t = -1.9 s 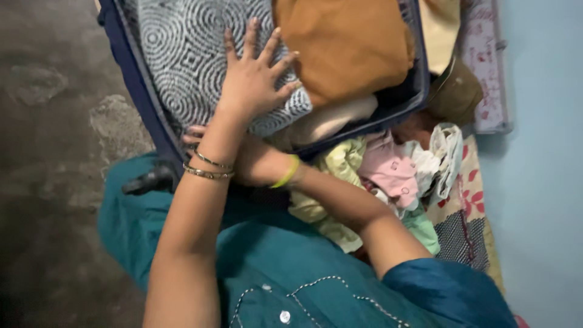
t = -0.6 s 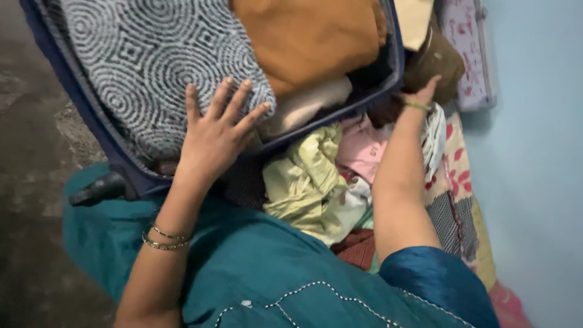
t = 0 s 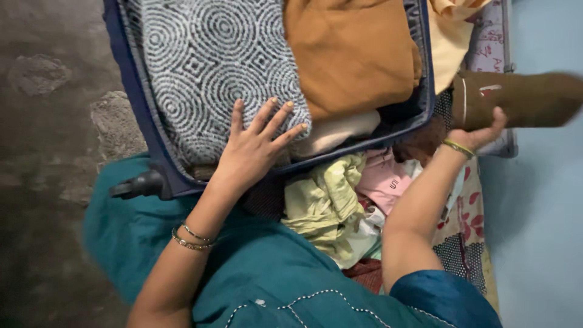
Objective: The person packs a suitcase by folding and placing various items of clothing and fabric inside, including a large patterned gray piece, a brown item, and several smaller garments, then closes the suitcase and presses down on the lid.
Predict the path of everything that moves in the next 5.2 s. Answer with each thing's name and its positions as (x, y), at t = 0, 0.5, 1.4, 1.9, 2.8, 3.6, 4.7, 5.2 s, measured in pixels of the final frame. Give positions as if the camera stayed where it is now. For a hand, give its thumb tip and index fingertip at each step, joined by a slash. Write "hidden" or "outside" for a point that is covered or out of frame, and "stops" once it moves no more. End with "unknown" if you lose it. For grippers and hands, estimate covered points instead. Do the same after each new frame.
dark brown folded cloth: (512, 100) (332, 100) (407, 1) outside outside outside outside outside
left hand: (276, 144)/(301, 123) (327, 160)/(302, 79) (354, 110)/(346, 67) (327, 95)/(326, 53) (329, 93)/(329, 54) (328, 96)/(329, 58) (329, 98)/(328, 61) (328, 93)/(331, 54)
right hand: (501, 109)/(505, 95) (349, 160)/(353, 123) (381, 124)/(412, 86) (386, 1)/outside (375, 3)/(384, 1) (376, 4)/(374, 21) outside outside

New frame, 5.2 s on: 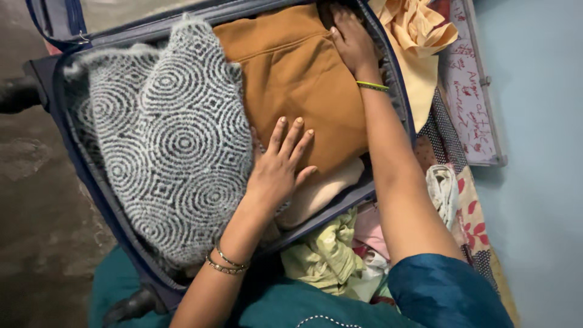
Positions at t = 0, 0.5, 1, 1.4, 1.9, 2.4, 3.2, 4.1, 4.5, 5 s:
dark brown folded cloth: (325, 14) hidden hidden hidden hidden hidden (386, 82) stops
light green garment: (323, 255) (323, 255) (323, 255) (320, 245) (337, 261) (286, 198) (379, 199) (362, 215) (484, 103) (386, 135)
left hand: (314, 169)/(309, 129) (316, 169)/(311, 130) (307, 170)/(305, 137) (308, 199)/(303, 159) outside/(334, 262) (277, 283)/(246, 235) (305, 277)/(267, 226) (340, 293)/(321, 235) (309, 221)/(307, 191) (291, 202)/(300, 174)
right hand: (333, 29)/(334, 8) (348, 45)/(348, 39) (345, 242)/(359, 207) (323, 267)/(329, 248) (362, 282)/(355, 261) (385, 270)/(370, 221) (426, 254)/(397, 211) (386, 239)/(358, 211) (435, 120)/(509, 128) (384, 123)/(390, 104)

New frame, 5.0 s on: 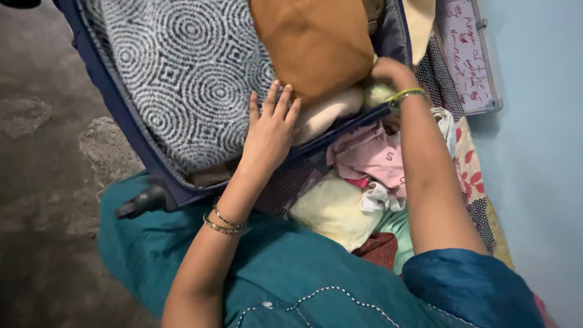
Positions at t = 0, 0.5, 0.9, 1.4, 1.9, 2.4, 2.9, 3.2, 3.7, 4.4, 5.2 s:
light green garment: (378, 93) (370, 104) stops
pink printed garment: (369, 157) (369, 157) (369, 157) (369, 157) (369, 157) (363, 159) (408, 98) (425, 87) (323, 67) (431, 30) outside
left hand: (288, 127)/(296, 99) (293, 126)/(296, 100) (294, 127)/(296, 103) (292, 130)/(298, 105) (298, 132)/(297, 108) (296, 131)/(297, 107) (295, 132)/(296, 108) (296, 131)/(297, 107) (293, 131)/(291, 110) stops
right hand: (375, 80)/(381, 63) (355, 70)/(356, 65) (378, 84)/(378, 81) (361, 93)/(363, 88) (371, 143)/(384, 127) (359, 155)/(362, 141) (483, 95)/(470, 71) (467, 79)/(477, 61) (382, 80)/(367, 67) (471, 36)/(470, 15) (334, 8)/outside

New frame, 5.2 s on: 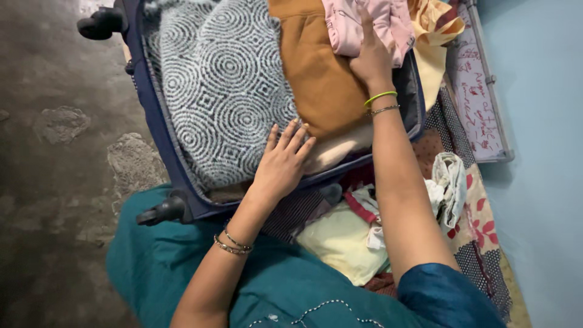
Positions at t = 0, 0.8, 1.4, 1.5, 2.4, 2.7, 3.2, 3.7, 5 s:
pink printed garment: (366, 26) (353, 23) (354, 21) (353, 26) hidden hidden hidden hidden (347, 81)
off-white shorts: (449, 187) (449, 187) (449, 187) (449, 187) (449, 187) (449, 187) (451, 194) (448, 190) (310, 152)
left hand: (302, 161)/(311, 137) (300, 159)/(311, 137) (306, 159)/(311, 137) (307, 160)/(312, 138) (309, 175)/(313, 154) (307, 177)/(313, 156) (308, 176)/(313, 155) (305, 176)/(311, 155) (294, 175)/(289, 148)
right hand: (357, 55)/(359, 15) (363, 35)/(358, 11) (342, 12)/outside (344, 14)/outside (336, 215)/(336, 193) (313, 281)/(306, 245) (431, 212)/(457, 199) (440, 194)/(459, 192) (350, 165)/(341, 157)

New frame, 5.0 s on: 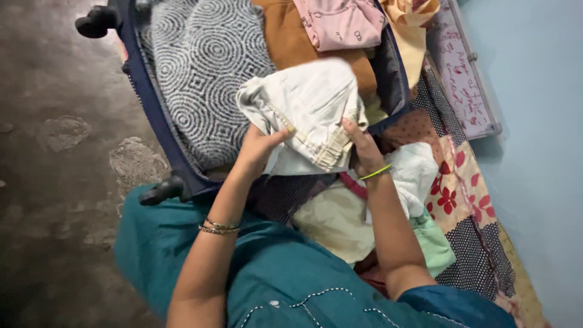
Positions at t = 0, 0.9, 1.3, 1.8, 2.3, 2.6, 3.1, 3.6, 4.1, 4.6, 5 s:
off-white shorts: (305, 114) (292, 112) (290, 116) (288, 88) (290, 95) (295, 98) (330, 84) (393, 55) (384, 53) (384, 67) (383, 73)
left hand: (291, 132)/(285, 110) (269, 144)/(291, 133) (254, 183)/(278, 138) (275, 91)/(259, 73) (283, 88)/(264, 63) (283, 104)/(273, 84) (302, 118)/(308, 68) (287, 129)/(293, 99) stops
right hand: (345, 122)/(335, 116) (358, 123)/(349, 103) (330, 130)/(344, 96) (339, 114)/(350, 92) (299, 103)/(290, 75) (294, 119)/(279, 59) (322, 103)/(345, 67) (387, 61)/(409, 45) (377, 61)/(382, 51) (378, 80)/(384, 72) (374, 72)/(380, 69)

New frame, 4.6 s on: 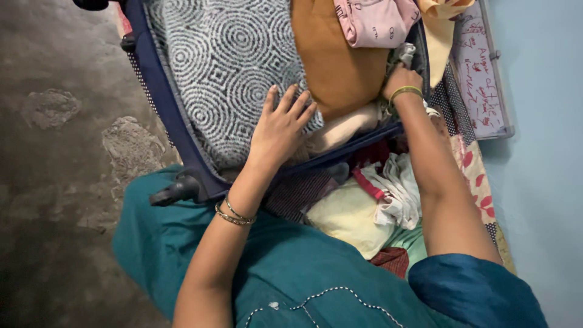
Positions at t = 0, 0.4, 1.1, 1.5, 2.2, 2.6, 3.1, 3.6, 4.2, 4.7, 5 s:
off-white shorts: (400, 68) (398, 74) (400, 83) (392, 78) (392, 87) (387, 96) (394, 80) (400, 99) stops
white garment with red trim: (394, 190) (394, 190) (394, 190) (394, 190) (394, 190) (394, 190) (394, 190) (394, 190) (419, 179) (416, 183) (437, 158)
left hand: (303, 134)/(312, 103) (300, 136)/(309, 103) (303, 132)/(310, 101) (303, 136)/(306, 101) (305, 136)/(310, 104) (305, 135)/(309, 104) (303, 134)/(307, 102) (308, 147)/(312, 127) (312, 150)/(307, 135) (308, 150)/(304, 135) (304, 149)/(300, 137)
right hand: (392, 82)/(399, 73) (388, 72)/(395, 70) (396, 102)/(413, 91) (381, 119)/(385, 112) (395, 80)/(396, 77) (384, 89)/(385, 80) (366, 95)/(372, 72) (349, 119)/(349, 104) (396, 177)/(436, 169) (423, 174)/(426, 167) (436, 148)/(444, 133)

